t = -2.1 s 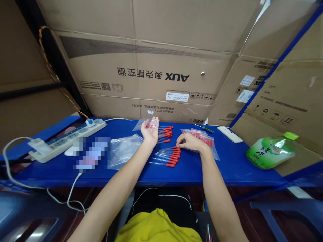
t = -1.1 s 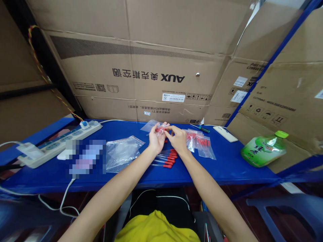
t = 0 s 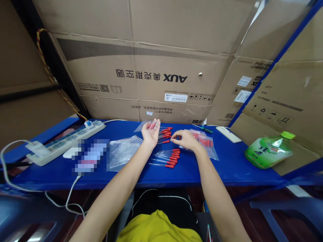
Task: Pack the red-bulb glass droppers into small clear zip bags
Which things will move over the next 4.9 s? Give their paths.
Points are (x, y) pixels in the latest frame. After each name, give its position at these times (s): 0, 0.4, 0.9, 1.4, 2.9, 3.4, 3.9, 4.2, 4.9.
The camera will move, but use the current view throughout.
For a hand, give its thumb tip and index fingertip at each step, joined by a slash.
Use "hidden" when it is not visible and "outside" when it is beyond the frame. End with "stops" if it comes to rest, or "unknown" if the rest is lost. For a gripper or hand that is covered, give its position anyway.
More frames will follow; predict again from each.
small clear zip bag: (147, 126) (145, 120) (148, 124) (156, 125) (151, 125) (150, 125) (148, 124) (154, 123) (159, 125)
red-bulb glass dropper: (169, 151) (169, 150) (169, 127) (160, 127) hidden hidden hidden hidden hidden
red-bulb glass dropper: (169, 153) (169, 153) (169, 153) (169, 153) (169, 153) (169, 152) (169, 129) (163, 126) (160, 125)
left hand: (148, 123)/(150, 121) (139, 118)/(142, 113) (149, 120)/(151, 118) (160, 122)/(163, 122) (156, 123)/(156, 120) (154, 123)/(153, 120) (150, 121)/(151, 119) (158, 122)/(160, 118) (165, 125)/(167, 122)
right hand: (171, 141)/(171, 141) (177, 150)/(178, 149) (177, 130)/(177, 129) (165, 134)/(166, 133) (168, 136)/(165, 136) (180, 152)/(178, 152) (178, 131)/(177, 130) (172, 130)/(171, 130) (170, 130)/(168, 130)

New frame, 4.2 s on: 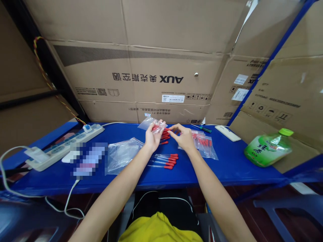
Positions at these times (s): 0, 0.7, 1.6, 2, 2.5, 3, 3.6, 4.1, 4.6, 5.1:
small clear zip bag: (152, 125) (157, 127) (162, 130) (175, 132) (168, 133) (168, 136) stops
left hand: (155, 123)/(157, 120) (163, 126)/(164, 123) (161, 124)/(167, 126) (166, 122)/(164, 131) (164, 122)/(164, 125) (169, 124)/(168, 127) (170, 126)/(170, 129) (167, 124)/(167, 127) (169, 125)/(168, 127) (170, 126)/(169, 128)
right hand: (169, 131)/(169, 131) (167, 131)/(166, 131) (170, 128)/(169, 129) (184, 120)/(185, 125) (177, 123)/(179, 128) (171, 127)/(172, 129) stops

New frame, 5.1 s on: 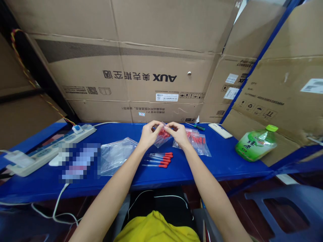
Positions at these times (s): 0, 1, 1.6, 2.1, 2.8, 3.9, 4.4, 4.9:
small clear zip bag: (161, 135) (160, 134) (159, 133) (160, 133) (160, 134) (193, 141) stops
small clear zip bag: (116, 154) (116, 154) (116, 154) (116, 154) (116, 154) (125, 151) (130, 147) (131, 145)
left hand: (163, 125)/(163, 127) (162, 124)/(161, 127) (163, 125)/(162, 126) (163, 125)/(162, 126) (164, 125)/(163, 127) (134, 135)/(127, 134) (139, 130)/(136, 132) (136, 124)/(133, 128)
right hand: (164, 128)/(166, 130) (165, 127)/(165, 128) (166, 126)/(166, 127) (167, 125)/(167, 127) (166, 126)/(167, 128) (195, 126)/(196, 125) (140, 135)/(141, 131) (139, 135)/(139, 135)

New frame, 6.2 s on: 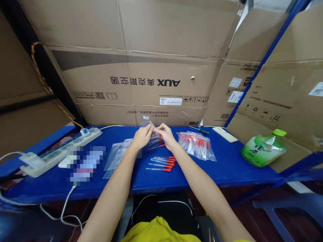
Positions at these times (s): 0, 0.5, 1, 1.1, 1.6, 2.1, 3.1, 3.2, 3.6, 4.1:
small clear zip bag: (152, 130) (156, 130) (161, 123) (155, 124) (148, 128) (146, 127) (135, 129) (135, 129) (124, 130) (142, 129)
red-bulb glass dropper: (158, 147) (158, 147) (158, 147) (158, 147) hidden hidden (157, 147) (157, 147) (155, 130) (144, 132)
left hand: (153, 128)/(153, 134) (155, 130)/(154, 135) (154, 121)/(158, 130) (148, 118)/(159, 127) (149, 122)/(154, 123) (148, 123)/(150, 122) (134, 122)/(135, 123) (133, 122)/(134, 123) (119, 124)/(122, 124) (142, 123)/(145, 123)
right hand: (154, 128)/(159, 130) (163, 125)/(165, 126) (168, 126)/(164, 125) (165, 128)/(160, 128) (160, 129)/(156, 129) (154, 132)/(159, 127) (166, 146)/(165, 144) (166, 145)/(165, 144) (164, 129)/(166, 128) (152, 136)/(152, 134)

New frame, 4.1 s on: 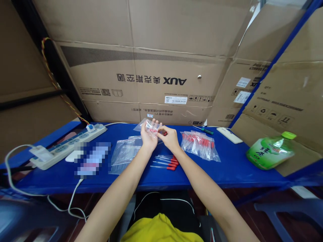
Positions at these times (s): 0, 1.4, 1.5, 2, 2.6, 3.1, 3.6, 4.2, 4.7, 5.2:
small clear zip bag: (148, 126) (141, 123) (142, 123) (150, 125) (151, 125) (147, 126) (147, 126) (151, 126) stops
red-bulb glass dropper: (168, 156) (171, 141) (170, 138) (159, 129) (152, 128) hidden hidden hidden hidden hidden
red-bulb glass dropper: (169, 158) (169, 158) (169, 158) (169, 158) (169, 158) (169, 157) (174, 141) (160, 131) (153, 127) hidden
left hand: (146, 121)/(149, 121) (137, 118)/(140, 117) (137, 119)/(140, 117) (147, 120)/(150, 116) (150, 122)/(153, 118) (146, 121)/(149, 117) (147, 122)/(149, 117) (150, 122)/(153, 118) (152, 123)/(156, 119) (153, 123)/(154, 117)
right hand: (156, 133)/(156, 132) (179, 146)/(180, 145) (177, 142)/(178, 142) (164, 131)/(165, 131) (160, 133)/(157, 134) (178, 153)/(175, 152) (182, 147)/(181, 145) (169, 135)/(169, 132) (161, 130)/(160, 129) (163, 130)/(162, 131)

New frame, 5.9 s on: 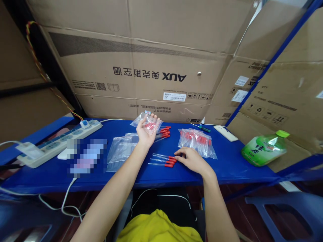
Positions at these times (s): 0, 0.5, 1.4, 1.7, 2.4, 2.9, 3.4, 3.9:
small clear zip bag: (146, 122) (148, 122) (151, 121) (150, 122) (151, 122) (147, 121) (148, 121) (153, 123)
red-bulb glass dropper: (165, 157) (170, 143) (154, 127) (153, 126) (152, 125) hidden hidden hidden
red-bulb glass dropper: (164, 159) (164, 159) (164, 159) (164, 159) (164, 159) (165, 158) (174, 142) (167, 127)
left hand: (147, 119)/(147, 115) (147, 120)/(148, 116) (152, 120)/(155, 115) (150, 121)/(153, 114) (151, 122)/(154, 114) (148, 120)/(148, 113) (149, 121)/(150, 114) (154, 122)/(157, 115)
right hand: (176, 156)/(173, 156) (180, 148)/(179, 148) (156, 132)/(155, 132) (155, 133)/(154, 132) (158, 133)/(155, 132) (176, 159)/(173, 161) (183, 149)/(182, 148) (174, 138)/(174, 136)

